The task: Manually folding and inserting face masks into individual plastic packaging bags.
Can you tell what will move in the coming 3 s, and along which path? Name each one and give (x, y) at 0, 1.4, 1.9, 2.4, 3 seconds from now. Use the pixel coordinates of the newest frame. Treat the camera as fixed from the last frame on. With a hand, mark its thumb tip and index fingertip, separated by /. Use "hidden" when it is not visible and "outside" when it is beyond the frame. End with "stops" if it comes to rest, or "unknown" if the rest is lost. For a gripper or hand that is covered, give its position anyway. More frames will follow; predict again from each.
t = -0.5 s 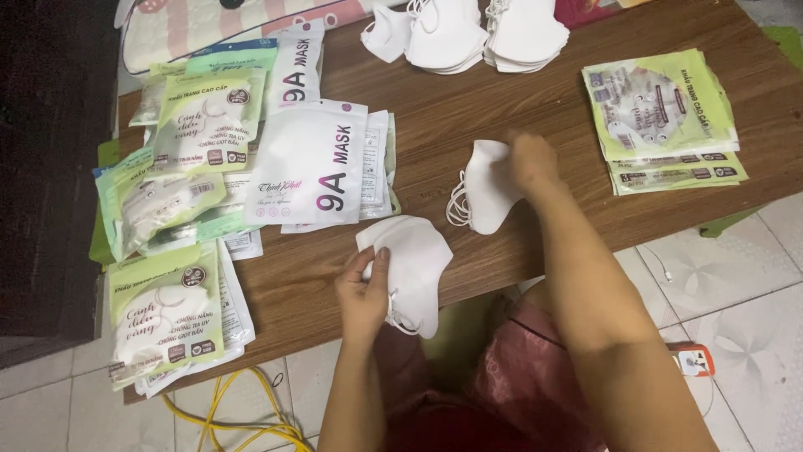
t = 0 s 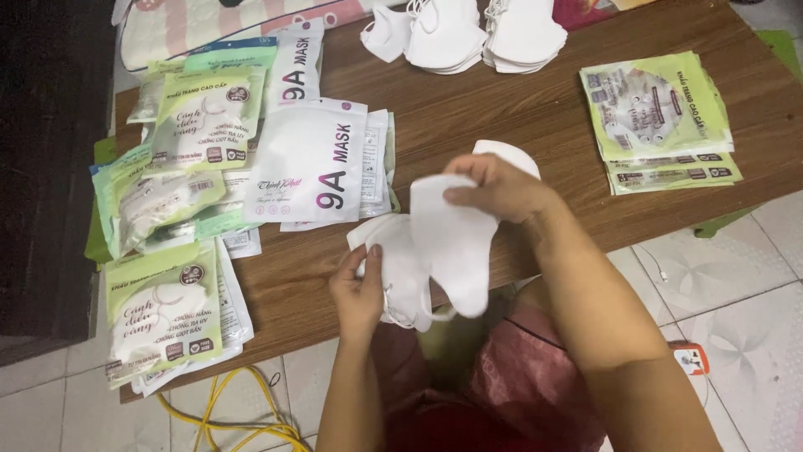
stack of white face masks: (395, 267) (402, 294) (418, 271) (424, 274) (409, 266)
single white face mask: (454, 239) (406, 287) hidden hidden hidden
left hand: (376, 248)/(381, 244) (360, 258)/(361, 245) (352, 265)/(385, 262) (337, 255)/(377, 249) (398, 265)/(388, 246)
right hand: (446, 194)/(440, 190) (415, 270)/(395, 256) (434, 264)/(427, 251) (442, 255)/(441, 247) (449, 243)/(405, 220)

